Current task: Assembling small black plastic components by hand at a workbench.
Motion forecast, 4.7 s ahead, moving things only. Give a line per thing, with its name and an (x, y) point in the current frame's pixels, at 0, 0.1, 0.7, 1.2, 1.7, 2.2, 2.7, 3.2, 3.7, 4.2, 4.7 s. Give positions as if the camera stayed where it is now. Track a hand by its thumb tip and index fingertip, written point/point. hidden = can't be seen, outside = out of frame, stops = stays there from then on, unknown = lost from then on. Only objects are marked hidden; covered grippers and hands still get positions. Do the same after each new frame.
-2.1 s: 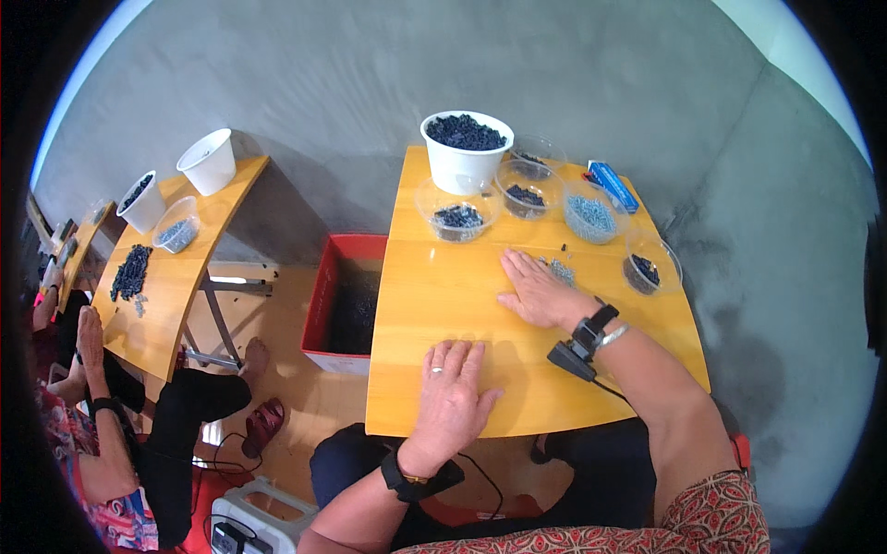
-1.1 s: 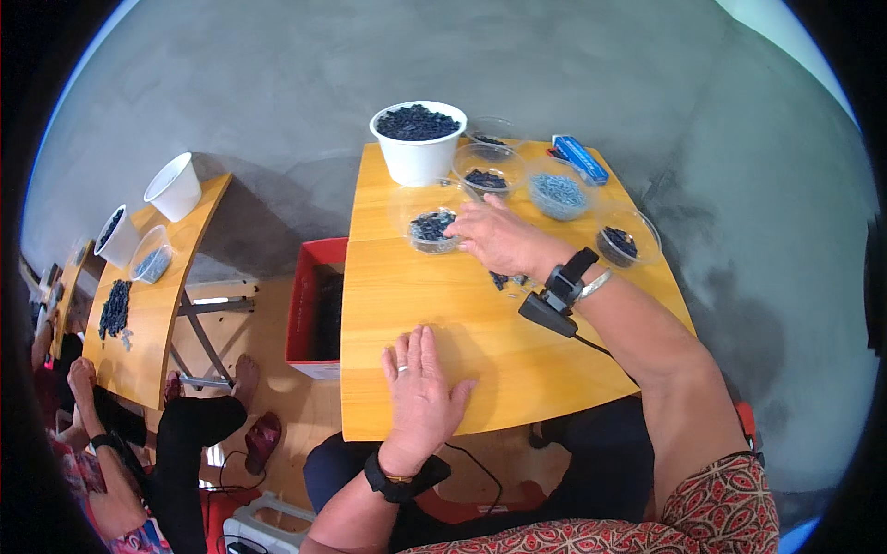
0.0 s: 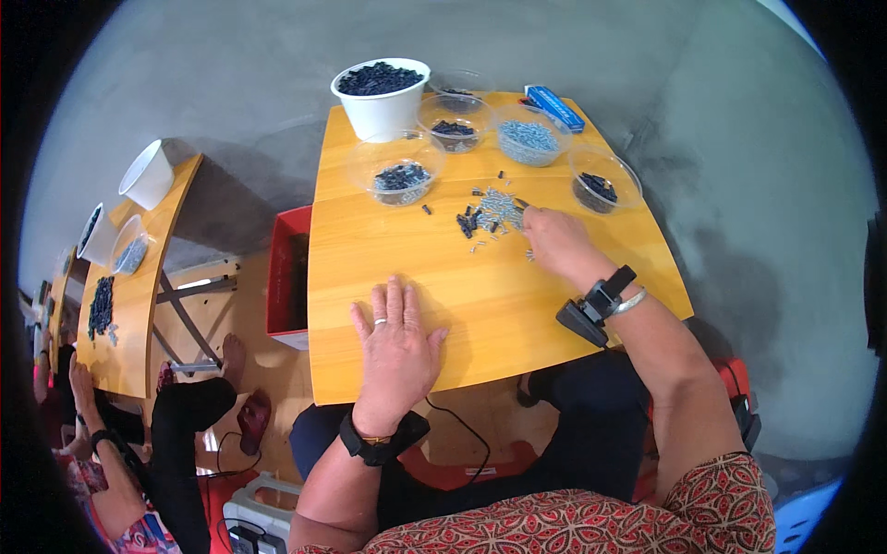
small black plastic sleeve: hidden hidden hidden (462, 261) (433, 313) (423, 316) (424, 307) (423, 306) (420, 306) (421, 307) (396, 295)
left hand: (434, 333)/(405, 289) (436, 332)/(405, 289) (442, 333)/(410, 289) (438, 321)/(422, 290) (425, 316)/(433, 310) (417, 318)/(424, 308) (414, 306)/(424, 297) (413, 306)/(423, 298) (416, 310)/(422, 297) (411, 307)/(421, 299) (384, 297)/(395, 291)
right hand: (529, 232)/(534, 228) (521, 230)/(525, 228) (472, 229)/(482, 226) (477, 264)/(486, 261) (455, 298)/(458, 295) (477, 226)/(479, 225) (475, 237)/(479, 236) (501, 228)/(503, 228) (483, 225)/(481, 218) (480, 224)/(487, 221) (470, 250)/(468, 247)

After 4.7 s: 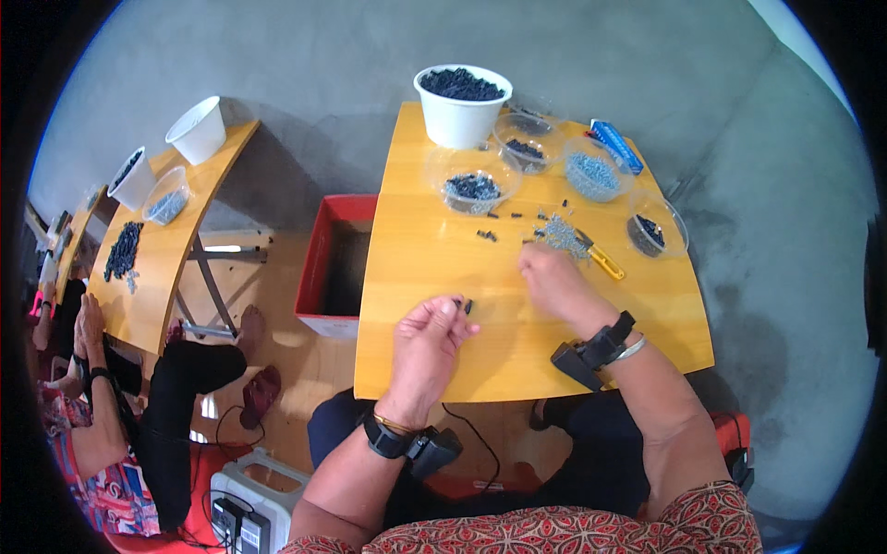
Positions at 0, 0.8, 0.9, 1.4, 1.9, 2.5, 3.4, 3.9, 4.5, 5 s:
small black plastic sleeve: (457, 303) (458, 308) (461, 308) (476, 311) (484, 312) (484, 319) (482, 313) (485, 314) (495, 317) (494, 319)
tiny grey component: hidden hidden hidden hidden hidden hidden hidden (519, 298) (509, 313) (501, 320)
left hand: (445, 303)/(457, 299) (449, 306)/(461, 300) (451, 307)/(463, 301) (466, 313)/(478, 303) (477, 313)/(487, 305) (474, 318)/(483, 311) (473, 314)/(484, 307) (474, 313)/(485, 304) (484, 319)/(495, 309) (481, 317)/(495, 314)
right hand: (528, 272)/(526, 268) (527, 261)/(518, 236) (537, 261)/(532, 247) (532, 285)/(536, 282) (551, 284)/(553, 289) (537, 244)/(543, 242) (535, 257)/(541, 264) (523, 290)/(513, 294) (515, 313)/(509, 307) (511, 318)/(506, 314)

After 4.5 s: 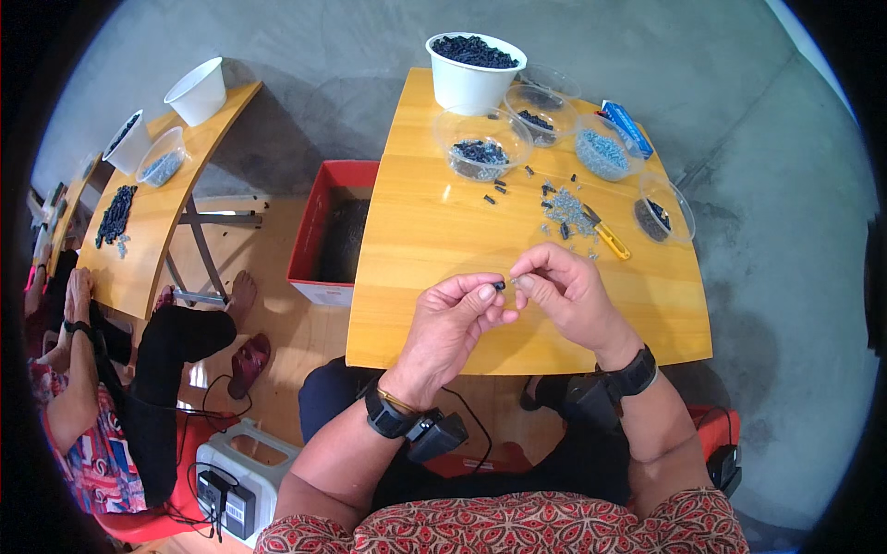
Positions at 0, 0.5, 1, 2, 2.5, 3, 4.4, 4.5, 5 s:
small black plastic sleeve: (499, 285) (498, 288) (491, 281) (480, 294) (485, 292) (490, 289) (499, 291) (500, 289) (485, 287)
left hand: (487, 287)/(499, 278) (484, 285)/(499, 283) (479, 281)/(492, 280) (470, 294)/(480, 291) unknown
right hand: (521, 282)/(514, 276) (516, 287)/(511, 282) (521, 285)/(511, 251) (542, 179)/(542, 183) (533, 178)/(536, 174) (538, 237)/(543, 237) (517, 288)/(517, 282) (527, 281)/(526, 275) (578, 241)/(570, 233)

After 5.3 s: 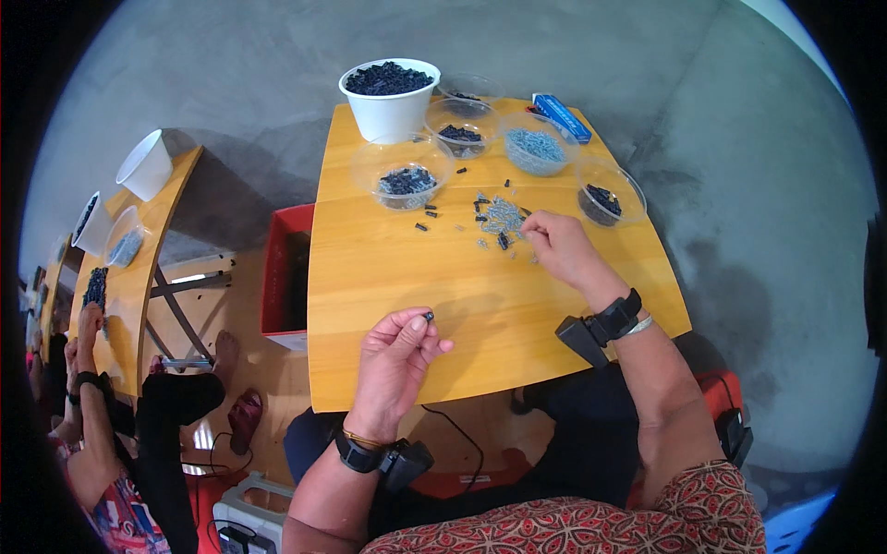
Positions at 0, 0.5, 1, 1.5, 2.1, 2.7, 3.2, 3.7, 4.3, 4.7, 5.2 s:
small black plastic sleeve: (428, 317) (423, 318) (416, 315) (429, 319) (435, 332) (432, 324) (445, 326) (436, 323) (466, 335) (469, 340) hidden
small black plastic insert: (431, 215) (430, 235) (429, 255) (432, 318) (435, 332) (435, 325) (449, 332) (441, 330) (469, 340) (474, 344) hidden
left hand: (417, 321)/(426, 311) (411, 323)/(422, 314) (404, 320)/(413, 310) (416, 322)/(427, 313) (423, 331)/(433, 324) (420, 322)/(428, 318) (433, 325)/(445, 319) (418, 318)/(437, 315) (464, 340)/(464, 331) (467, 344)/(463, 339) (466, 351)/(463, 352)
right hand: (532, 230)/(529, 229) (433, 228)/(433, 221) (439, 256)/(438, 249) (448, 315)/(447, 308) (449, 328)/(450, 324) (463, 324)/(459, 315) (461, 330)/(461, 329) (462, 328)/(458, 322) (478, 343)/(478, 340) (488, 338)/(485, 336) (452, 287)/(445, 283)

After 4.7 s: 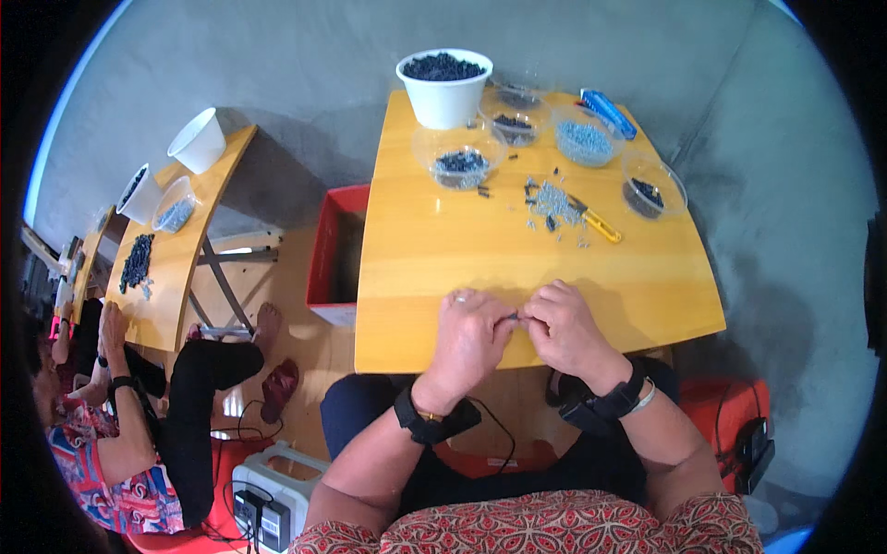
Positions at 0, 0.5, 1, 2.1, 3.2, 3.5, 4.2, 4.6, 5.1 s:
small black plastic sleeve: (513, 317) hidden hidden (522, 329) (530, 367) (610, 279) hidden hidden hidden
left hand: (510, 321)/(507, 316) (509, 329)/(506, 329) (509, 330)/(504, 334) (524, 333)/(537, 343) (526, 376)/(530, 375) (505, 349)/(514, 346) (454, 303)/(461, 295) (453, 315)/(460, 305) (456, 313)/(463, 306)
right hand: (531, 317)/(528, 315) (500, 267)/(493, 262) (505, 282)/(502, 286) (540, 357)/(543, 336) (548, 368)/(545, 360) (626, 275)/(621, 279) (513, 163)/(510, 152) (511, 160)/(504, 151) (497, 196)/(490, 185)

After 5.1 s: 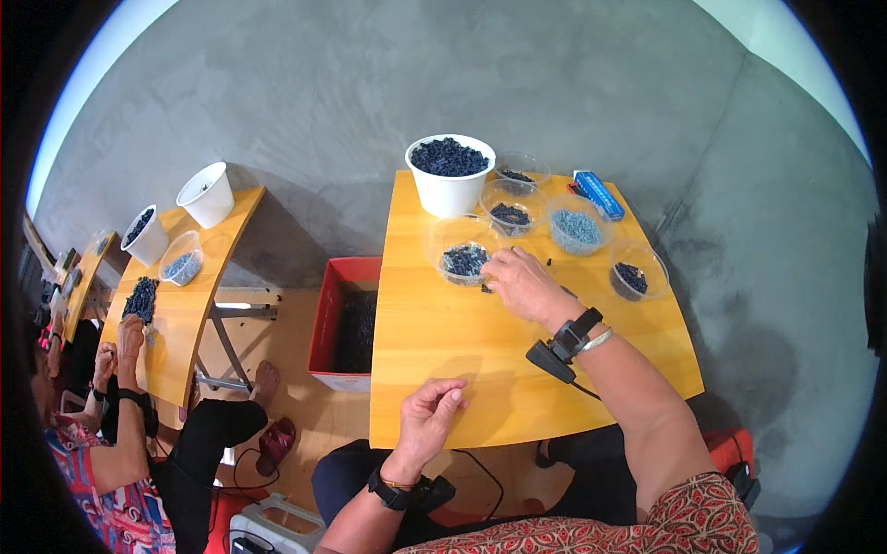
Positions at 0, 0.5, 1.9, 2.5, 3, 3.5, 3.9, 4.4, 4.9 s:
clear plastic bowl for black parts: (511, 211) (511, 211) (504, 216) (534, 241) (534, 326) (544, 317) (559, 287) (560, 273) (586, 246)
batch of small black plastic parts: hidden hidden (503, 220) (521, 254) (530, 335) (535, 326) (554, 293) (527, 309) (527, 309)
left hand: (458, 392)/(464, 386) (455, 393)/(462, 384) (446, 387)/(438, 362) (467, 387)/(451, 356) (530, 383)/(477, 338) (530, 367)/(480, 327) (535, 366)/(488, 325) unknown
right hand: (495, 284)/(489, 273) (519, 260)/(514, 250) (524, 209)/(532, 232) (576, 253)/(563, 220) (574, 335)/(586, 287) (569, 341)/(576, 288) (575, 311)/(598, 265) (577, 304)/(604, 261) (593, 282)/(626, 244)

